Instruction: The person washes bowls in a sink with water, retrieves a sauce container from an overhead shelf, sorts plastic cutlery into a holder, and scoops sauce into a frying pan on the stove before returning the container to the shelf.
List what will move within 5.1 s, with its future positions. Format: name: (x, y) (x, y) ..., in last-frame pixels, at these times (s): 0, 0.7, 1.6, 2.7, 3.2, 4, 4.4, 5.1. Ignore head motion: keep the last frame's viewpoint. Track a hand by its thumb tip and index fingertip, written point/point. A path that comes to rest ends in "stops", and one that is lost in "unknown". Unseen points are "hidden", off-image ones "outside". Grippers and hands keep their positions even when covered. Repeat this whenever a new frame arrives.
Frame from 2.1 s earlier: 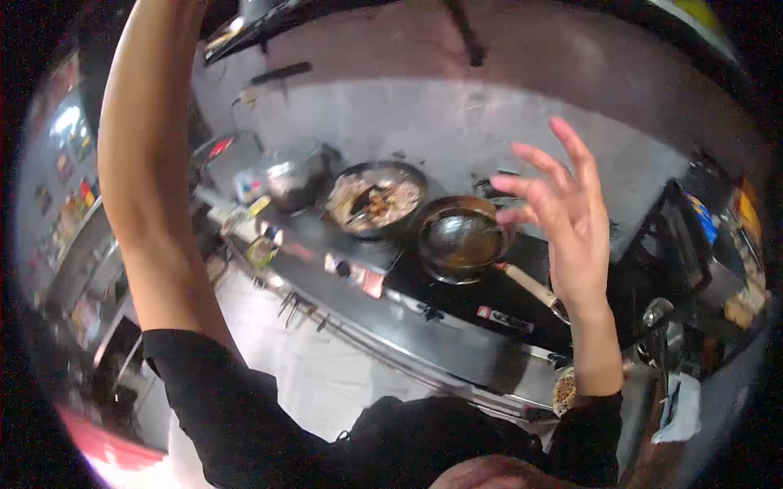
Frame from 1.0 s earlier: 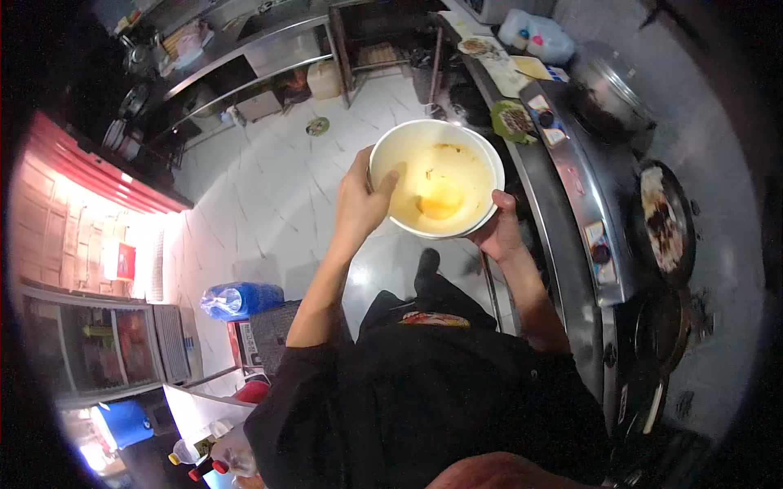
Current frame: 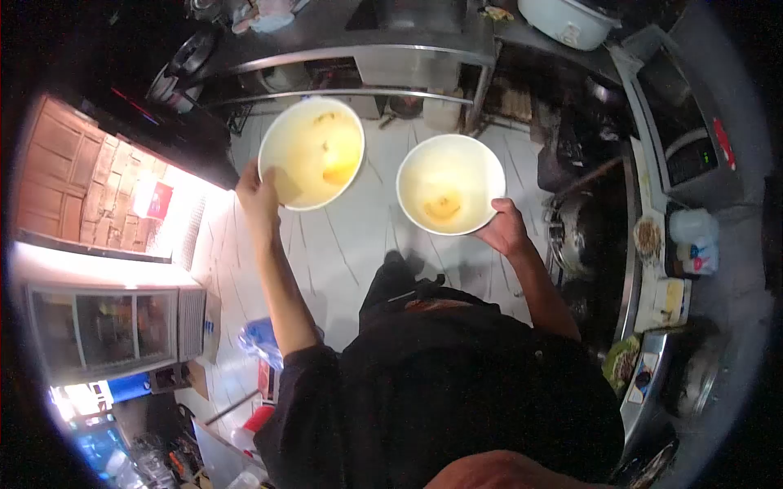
white bowl with orange residue: (311, 153) (310, 34) (366, 9) (371, 3) (371, 4) (410, 44) (414, 55) (412, 36)
white bowl: (450, 185) outside (407, 0) (409, 20) (409, 20) hidden hidden hidden
left hand: (268, 165)/(266, 153) (292, 29)/(287, 31) (348, 2)/(344, 2) outside outside (395, 37)/(389, 39) (400, 44)/(395, 48) (378, 39)/(375, 43)
right hand: (496, 197)/(467, 180) (443, 4)/(443, 7) outside (418, 25)/(416, 28) (416, 25)/(413, 30) (422, 38)/(423, 41) (429, 49)/(426, 53) (434, 30)/(433, 33)

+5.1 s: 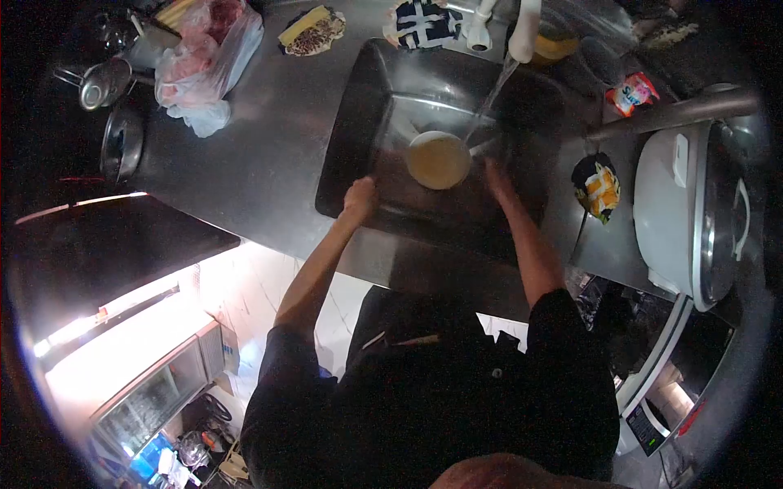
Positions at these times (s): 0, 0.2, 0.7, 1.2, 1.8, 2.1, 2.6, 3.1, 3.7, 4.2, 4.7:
white bowl with orange residue: (438, 160) (437, 160) (432, 162) (397, 113) (434, 157) (440, 162) (432, 154) (432, 154) (435, 158) (435, 157) (441, 160)
left hand: (378, 187)/(373, 186) (399, 169)/(394, 164) (408, 159)/(402, 155) (370, 124)/(363, 120) (399, 159)/(391, 153) (413, 165)/(400, 153) (460, 155)/(458, 139) (475, 142)/(473, 128) (456, 173)/(453, 162) (447, 180)/(443, 172) (418, 146)/(415, 136)
right hand: (478, 157)/(476, 156) (469, 144)/(463, 147) (456, 143)/(452, 143) (466, 132)/(461, 135) (460, 147)/(456, 146) (457, 156)/(458, 159) (461, 145)/(453, 144) (474, 133)/(468, 129) (456, 131)/(446, 133) (463, 139)/(452, 143) (459, 148)/(458, 147)

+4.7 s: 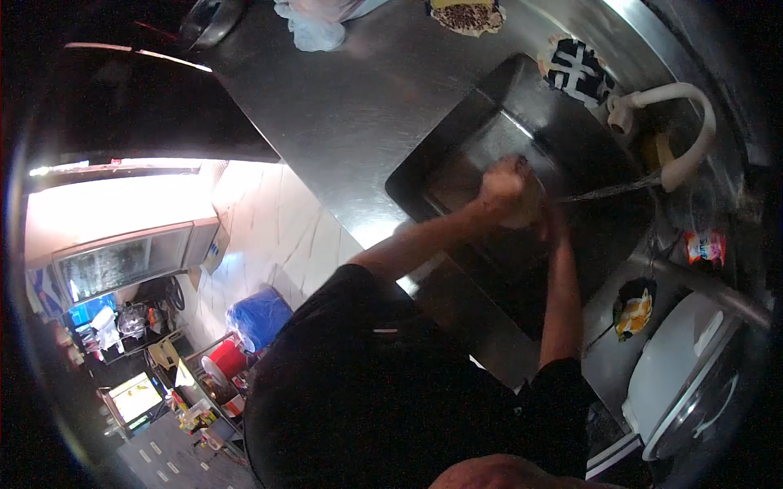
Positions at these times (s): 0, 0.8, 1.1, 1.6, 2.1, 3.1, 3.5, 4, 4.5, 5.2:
white bowl with orange residue: (519, 202) (503, 188) (503, 188) (503, 188) (503, 188) (503, 188) (503, 188) (520, 196) (515, 196) (478, 188)
yellow patterned cloth pad: (466, 16) (453, 2) (417, 49) (245, 76) (269, 29) (472, 31) (436, 50) (485, 33) stops
crumpled white plastic bag: (317, 33) (312, 24) outside outside outside outside outside outside outside hidden
left hand: (511, 181)/(513, 169) (317, 32)/(296, 19) (240, 1)/(239, 2) (206, 8)/(209, 1) (209, 68)/(214, 65) (257, 66)/(263, 61) (433, 75)/(447, 58) (513, 172)/(529, 164) (493, 175)/(506, 170) (480, 173)/(487, 169)
right hand: (540, 201)/(538, 197) (437, 5)/outside (401, 58)/(408, 43) (233, 92)/(230, 79) (257, 40)/(261, 27) (452, 28)/(461, 24) (479, 103)/(492, 97) (609, 129)/(633, 136) (609, 117)/(632, 130) (645, 219)/(635, 201)

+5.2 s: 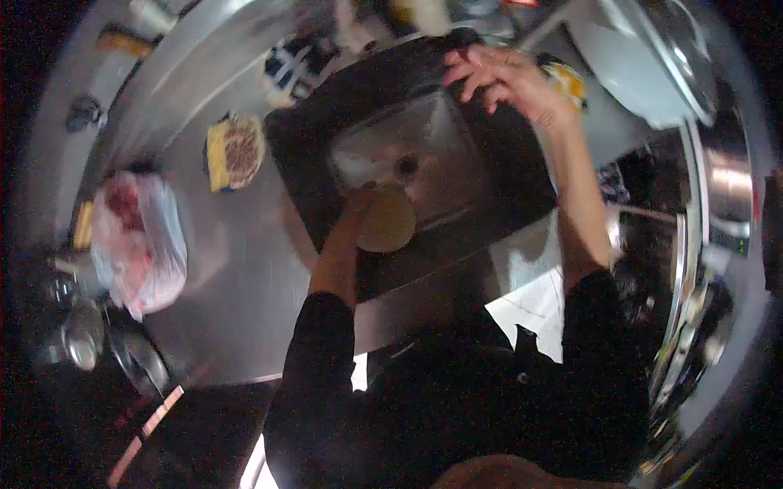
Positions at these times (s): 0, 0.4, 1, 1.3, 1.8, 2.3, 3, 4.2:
white bowl with orange residue: (383, 218) (511, 375) hidden hidden hidden hidden hidden hidden
left hand: (373, 193)/(371, 184) (380, 172)/(378, 160) (565, 350)/(575, 345) (544, 390)/(547, 384) (575, 367)/(573, 365) (593, 402)/(591, 400) (585, 434)/(588, 426) unknown
right hand: (470, 63)/(447, 64) (567, 328)/(590, 257) (516, 399)/(521, 391) (487, 433)/(493, 429) (514, 431)/(512, 429) (548, 448)/(545, 449) (555, 448)/(552, 446) outside

